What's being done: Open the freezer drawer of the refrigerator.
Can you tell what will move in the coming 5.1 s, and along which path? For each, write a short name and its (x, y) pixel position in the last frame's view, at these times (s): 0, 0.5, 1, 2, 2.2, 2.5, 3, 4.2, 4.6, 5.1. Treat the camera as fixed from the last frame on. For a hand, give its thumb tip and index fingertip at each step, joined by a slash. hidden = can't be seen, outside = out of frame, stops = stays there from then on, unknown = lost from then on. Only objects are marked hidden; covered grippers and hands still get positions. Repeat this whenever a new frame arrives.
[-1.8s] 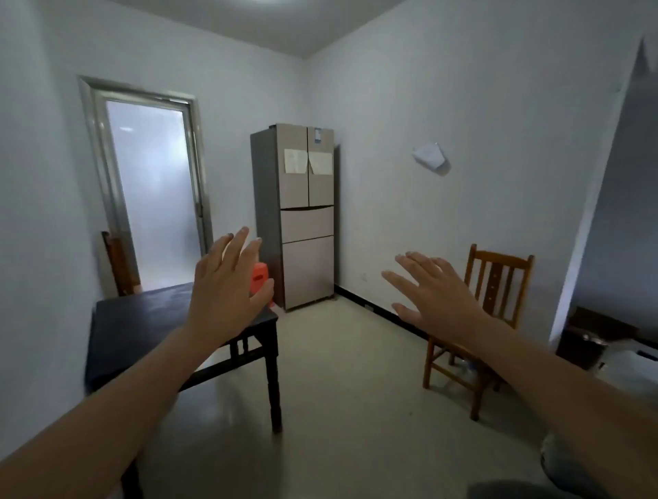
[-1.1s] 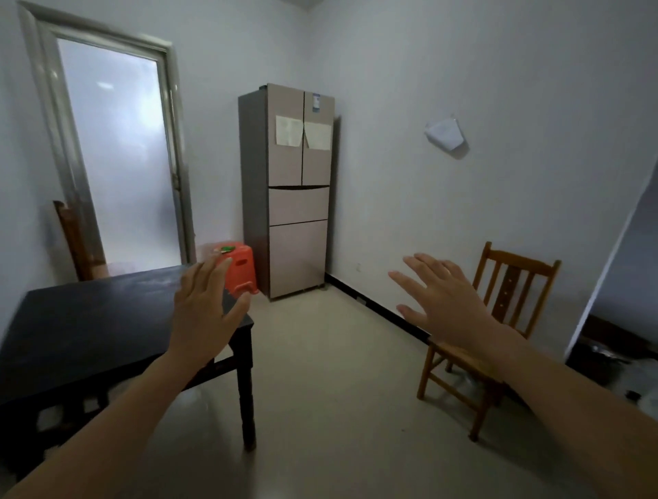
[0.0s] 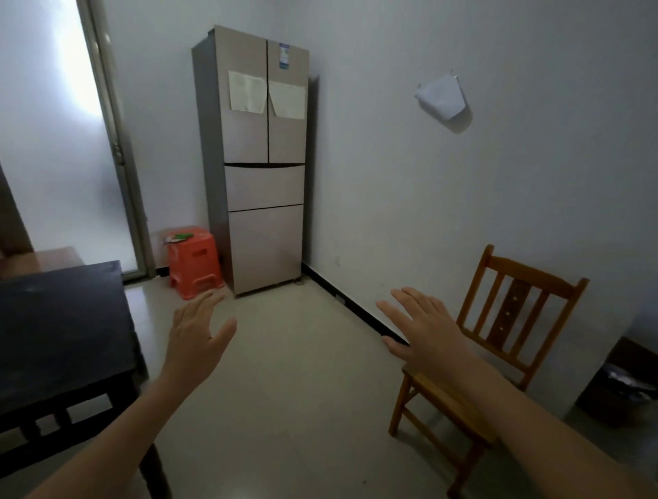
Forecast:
left hand: (231, 322)/(221, 294) (265, 260)/(254, 249) (305, 228)/(288, 215) (251, 194)/(232, 190) (249, 197)/(234, 189) (246, 197)/(233, 189) (237, 193)/(226, 188) (229, 179)/(222, 176) (229, 179)/(226, 175) (235, 180)/(230, 178)
right hand: (387, 341)/(385, 303) (352, 267)/(346, 241) (355, 230)/(350, 212) (293, 201)/(288, 188) (288, 202)/(283, 191) (284, 195)/(279, 186) (271, 189)/(267, 181) (248, 177)/(247, 169) (245, 178)/(246, 169) (252, 181)/(250, 171)

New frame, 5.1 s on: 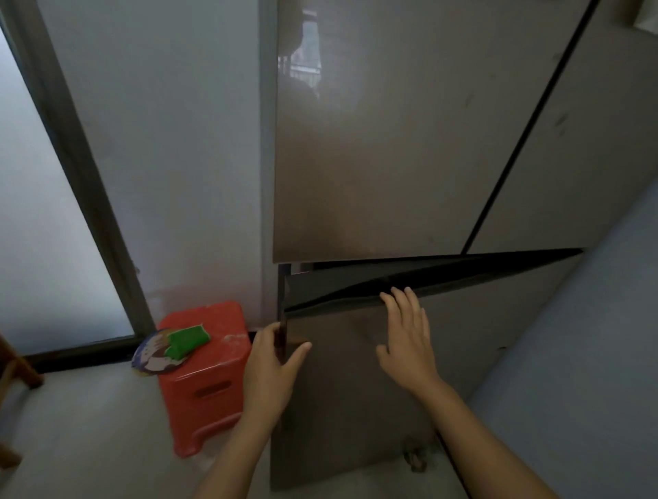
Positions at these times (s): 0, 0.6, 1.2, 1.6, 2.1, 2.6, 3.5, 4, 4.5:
fridge middle compartment door: (416, 334) (440, 340) (524, 450) (572, 415) (575, 391) (589, 387) (545, 338) stops
left hand: (306, 342)/(290, 323) (365, 397)/(374, 367) outside outside outside outside/(639, 379) (520, 408)/(471, 372) outside/(452, 476) (415, 436)/(394, 424)
right hand: (381, 340)/(384, 288) (437, 403)/(432, 340) outside outside outside outside outside (639, 480)/(649, 409) (579, 410)/(578, 365)

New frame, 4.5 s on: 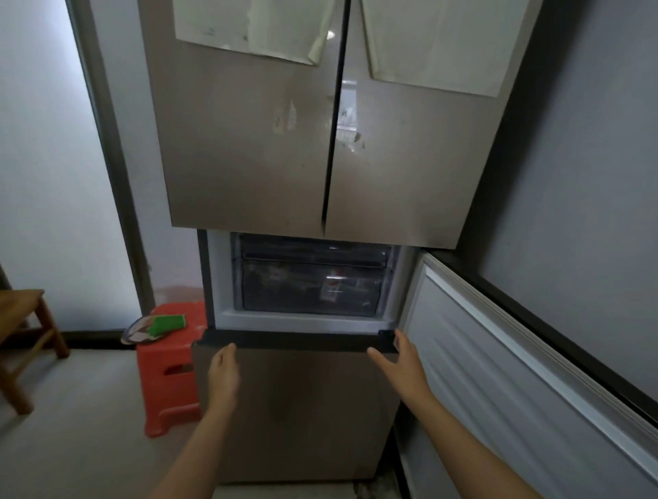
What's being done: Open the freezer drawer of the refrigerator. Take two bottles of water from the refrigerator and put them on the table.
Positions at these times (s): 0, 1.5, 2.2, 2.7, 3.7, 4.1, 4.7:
clear plastic freezer drawer: (311, 288) (309, 303) (314, 303) (313, 326) (314, 348) stops
left hand: (231, 344)/(232, 344) (245, 268)/(263, 268) (248, 276)/(261, 283) (241, 322)/(254, 317) (235, 347)/(249, 343) (240, 288)/(247, 293) (248, 309)/(246, 308)
right hand: (365, 348)/(394, 326) (347, 267)/(340, 267) (346, 282)/(345, 280) (357, 326)/(353, 322) (361, 356)/(356, 351) (338, 299)/(334, 305) (319, 289)/(321, 287)

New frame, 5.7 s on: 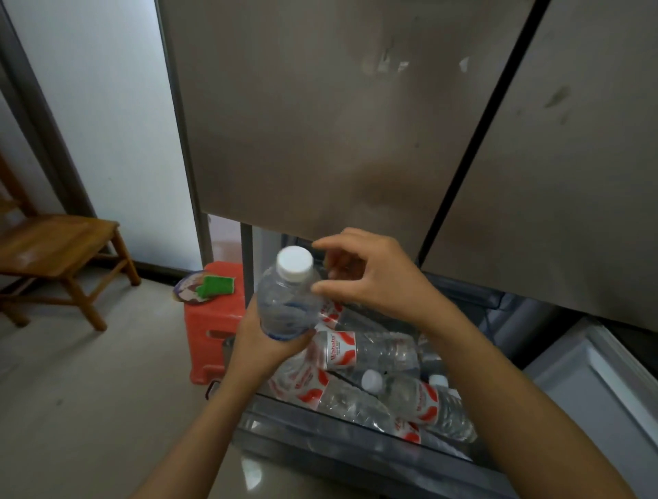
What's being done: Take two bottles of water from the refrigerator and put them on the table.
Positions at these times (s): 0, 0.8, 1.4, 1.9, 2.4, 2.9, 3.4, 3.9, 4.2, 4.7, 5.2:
blue-label water bottle: (289, 309) (205, 340) (296, 342) (382, 342) (86, 379) outside hidden hidden hidden hidden hidden
red-label water bottle: (355, 350) (352, 353) (432, 346) (534, 411) (265, 372) (52, 471) outside hidden hidden hidden hidden
left hand: (316, 333)/(290, 287) (249, 345)/(222, 308) (274, 315)/(304, 303) (375, 359)/(370, 290) (115, 387)/(72, 332) outside unknown
right hand: (309, 288)/(307, 249) (327, 368)/(312, 328) (417, 354)/(451, 308) (487, 428)/(579, 344) (246, 402)/(277, 295) (39, 482)/(13, 378) outside unknown

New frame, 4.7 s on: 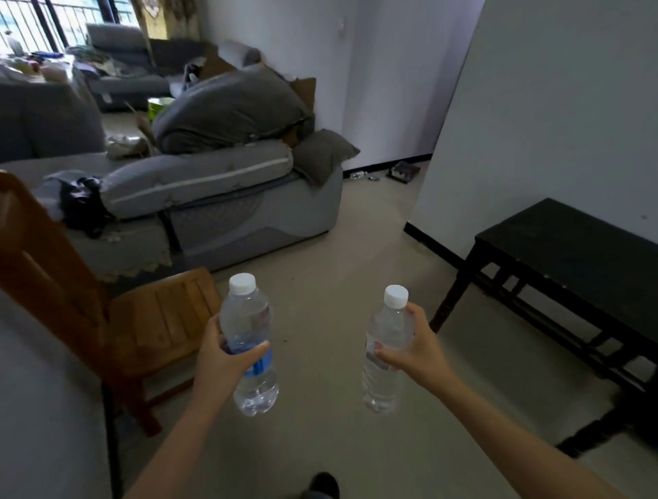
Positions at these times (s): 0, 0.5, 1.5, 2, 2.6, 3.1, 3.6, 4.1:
blue-label water bottle: (250, 348) (272, 232) (309, 163) (360, 144) (382, 132) (418, 139) (482, 146) (532, 155)
red-label water bottle: (388, 352) (364, 232) (360, 174) (399, 160) (414, 144) (452, 146) (520, 161) (565, 171)
left hand: (267, 347)/(235, 310) (282, 239)/(257, 218) (315, 172)/(308, 160) (364, 153)/(358, 141) (385, 142)/(383, 132) (421, 149)/(421, 141) (486, 156)/(488, 147) (535, 167)/(538, 156)
right hand: (372, 348)/(393, 304) (354, 230)/(368, 204) (356, 177)/(368, 163) (396, 161)/(408, 151) (411, 146)/(425, 139) (452, 152)/(472, 149) (520, 168)/(547, 165) (565, 181)/(595, 180)

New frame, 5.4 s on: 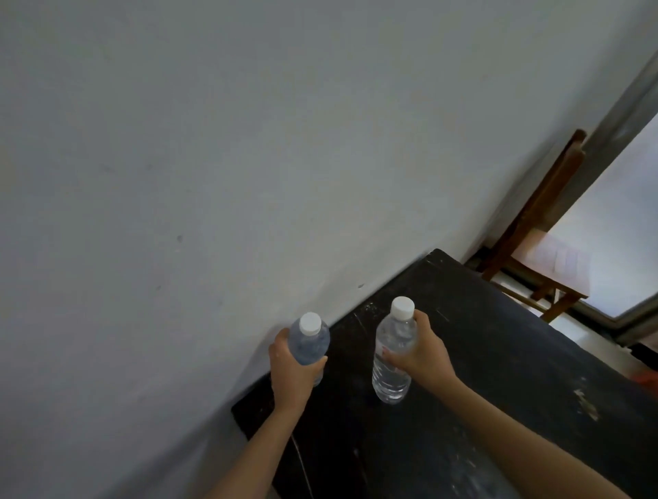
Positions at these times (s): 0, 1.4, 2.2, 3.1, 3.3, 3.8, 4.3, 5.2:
red-label water bottle: (396, 352) (347, 309) (346, 310) (346, 310) (346, 310) hidden hidden hidden
left hand: (329, 354)/(301, 332) (334, 353)/(291, 330) (310, 425)/(300, 381) outside/(458, 487) outside unknown
right hand: (377, 351)/(402, 308) (352, 332)/(375, 280) (429, 429)/(426, 377) outside outside unknown

